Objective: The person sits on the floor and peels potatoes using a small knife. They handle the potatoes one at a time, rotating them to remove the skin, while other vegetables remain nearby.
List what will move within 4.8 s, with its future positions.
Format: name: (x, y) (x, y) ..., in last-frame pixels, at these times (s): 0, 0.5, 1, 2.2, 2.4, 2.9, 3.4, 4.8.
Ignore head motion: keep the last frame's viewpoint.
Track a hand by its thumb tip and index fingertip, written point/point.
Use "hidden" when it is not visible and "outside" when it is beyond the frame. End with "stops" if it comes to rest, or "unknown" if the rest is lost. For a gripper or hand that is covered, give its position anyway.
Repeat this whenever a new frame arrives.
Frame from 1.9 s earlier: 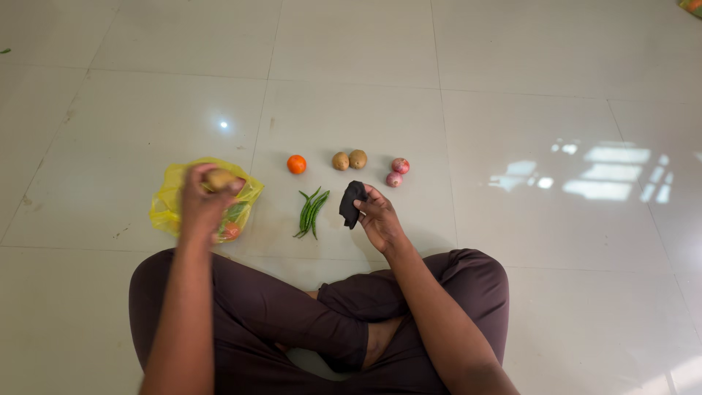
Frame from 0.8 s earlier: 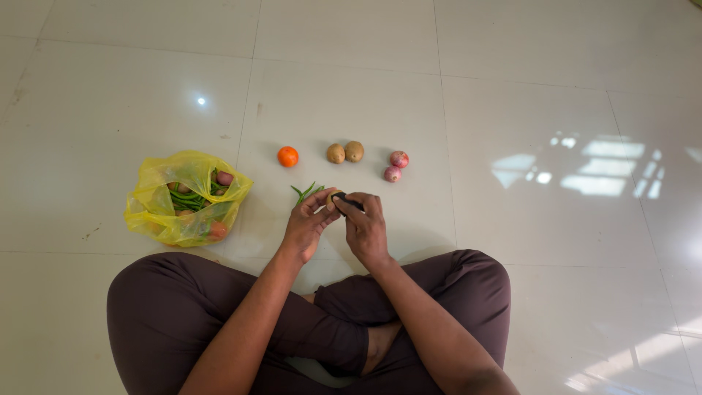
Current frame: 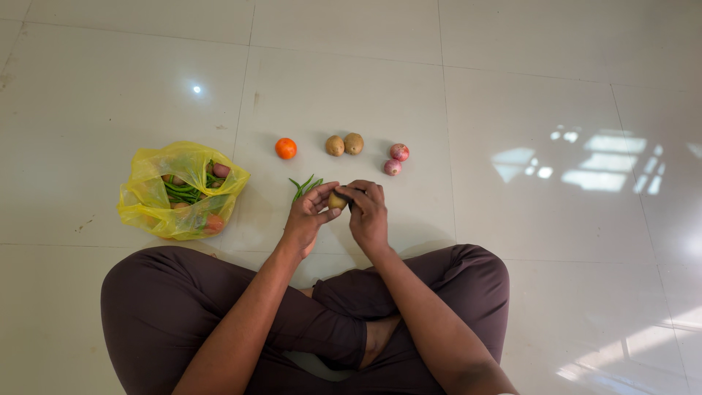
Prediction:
small black cloth: (350, 202) (336, 203) (354, 200) (348, 196) (351, 197) (349, 196) (340, 195) (340, 197)

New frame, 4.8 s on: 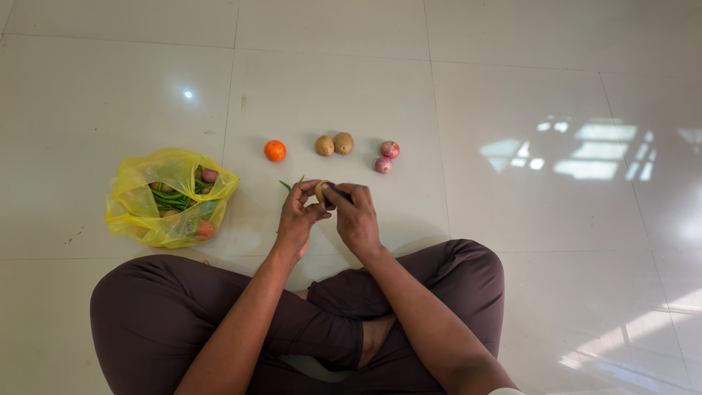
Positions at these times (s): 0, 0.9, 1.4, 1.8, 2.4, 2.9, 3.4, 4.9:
brown potato: (322, 193) (334, 202) (325, 197) (329, 198) (323, 193) (328, 198) (320, 188) (328, 196)
left hand: (326, 204)/(319, 182) (332, 213)/(331, 192) (324, 204)/(323, 185) (325, 207)/(322, 183) (316, 200)/(321, 180) (318, 202)/(328, 183) (314, 192)/(320, 177) (323, 207)/(319, 182)
right hand: (338, 202)/(326, 186) (348, 197)/(330, 184) (340, 203)/(326, 190) (344, 199)/(333, 184) (347, 200)/(340, 179) (348, 197)/(334, 181) (333, 207)/(321, 192) (348, 193)/(337, 179)

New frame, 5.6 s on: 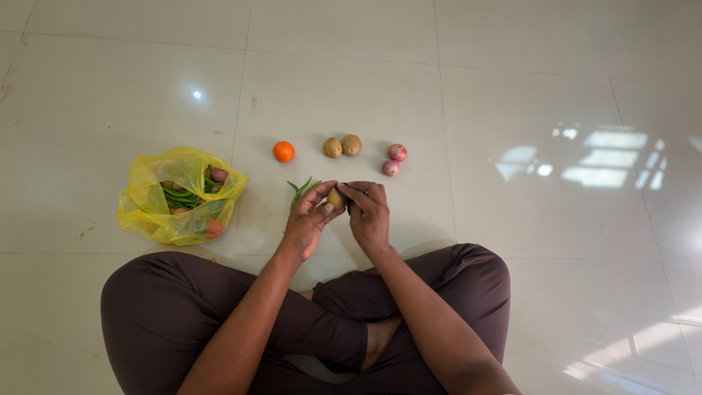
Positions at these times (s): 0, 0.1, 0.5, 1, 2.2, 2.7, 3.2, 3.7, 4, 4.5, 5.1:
brown potato: (337, 199) (338, 198) (330, 200) (326, 198) (335, 197) (332, 194) (333, 197) (329, 185) (331, 187) (332, 194) (340, 201)
left hand: (332, 204)/(335, 183) (334, 206)/(336, 183) (333, 203)/(332, 185) (332, 201)/(328, 185) (335, 205)/(337, 184) (332, 198)/(331, 181) (332, 202)/(332, 186) (327, 197)/(322, 173) (329, 201)/(325, 175) (330, 200)/(327, 183) (341, 212)/(338, 188)

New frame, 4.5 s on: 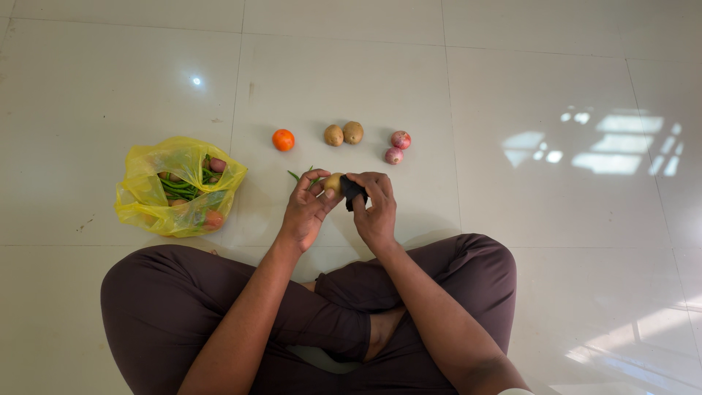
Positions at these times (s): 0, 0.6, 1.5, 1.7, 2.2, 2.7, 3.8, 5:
small black cloth: (351, 191) (353, 191) (345, 190) (337, 196) (351, 192) (342, 194) (346, 189) (340, 187)
left hand: (331, 191)/(327, 173) (343, 204)/(339, 179) (343, 206)/(333, 178) (334, 196)/(327, 173) (342, 208)/(330, 175) (341, 208)/(330, 174) (342, 205)/(336, 177) (338, 201)/(329, 175)
right hand: (358, 193)/(351, 174) (360, 190)/(350, 174) (355, 195)/(341, 177) (345, 203)/(330, 189) (358, 194)/(342, 175) (352, 198)/(337, 184) stops

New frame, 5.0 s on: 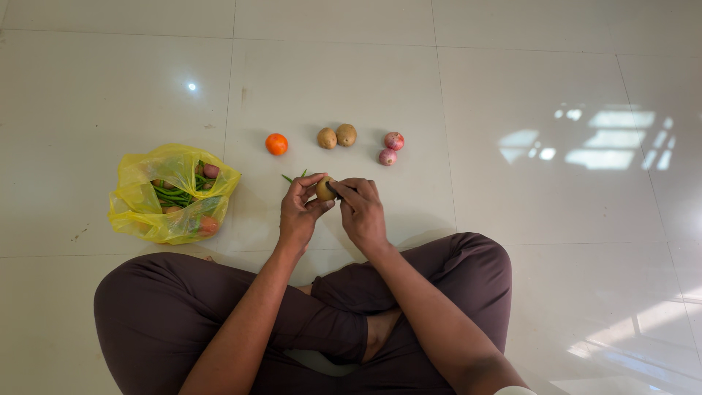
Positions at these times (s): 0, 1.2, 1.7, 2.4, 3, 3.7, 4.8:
small black cloth: (333, 190) (348, 196) (347, 196) (335, 194) (344, 197) stops

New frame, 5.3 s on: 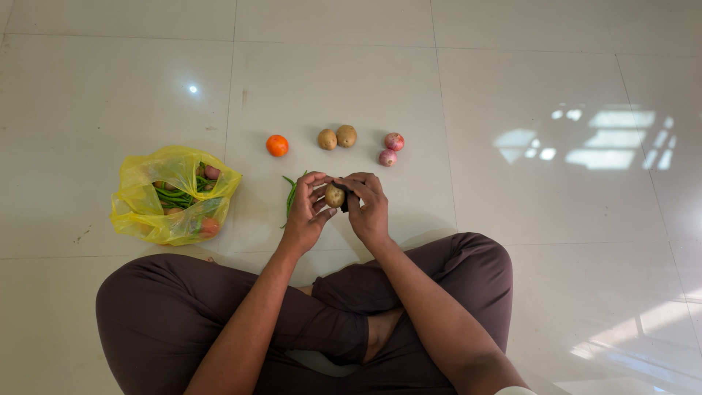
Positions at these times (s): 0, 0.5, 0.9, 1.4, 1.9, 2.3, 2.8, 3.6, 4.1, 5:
brown potato: (335, 195) (332, 196) (329, 190) (333, 194) (326, 183) (328, 188) (333, 190) (320, 185) (334, 194) (328, 193)
small black cloth: (346, 196) (343, 198) (340, 198) (344, 193) (338, 190) (344, 191) (347, 190) (329, 195) (344, 191) (337, 192)
left hand: (335, 211)/(324, 177) (333, 208)/(330, 179) (331, 201)/(327, 179) (333, 209)/(326, 180) (324, 194)/(323, 169) (326, 194)/(328, 172) (336, 203)/(328, 178) (316, 190)/(311, 180) (331, 202)/(327, 180) (329, 199)/(323, 180)
right hand: (351, 194)/(337, 178) (351, 196)/(334, 182) (347, 198)/(333, 183) (354, 193)/(336, 178) (348, 196)/(334, 178) (350, 195)/(344, 181) (353, 194)/(342, 175) (339, 202)/(324, 188) (352, 193)/(338, 174) (347, 197)/(332, 179)

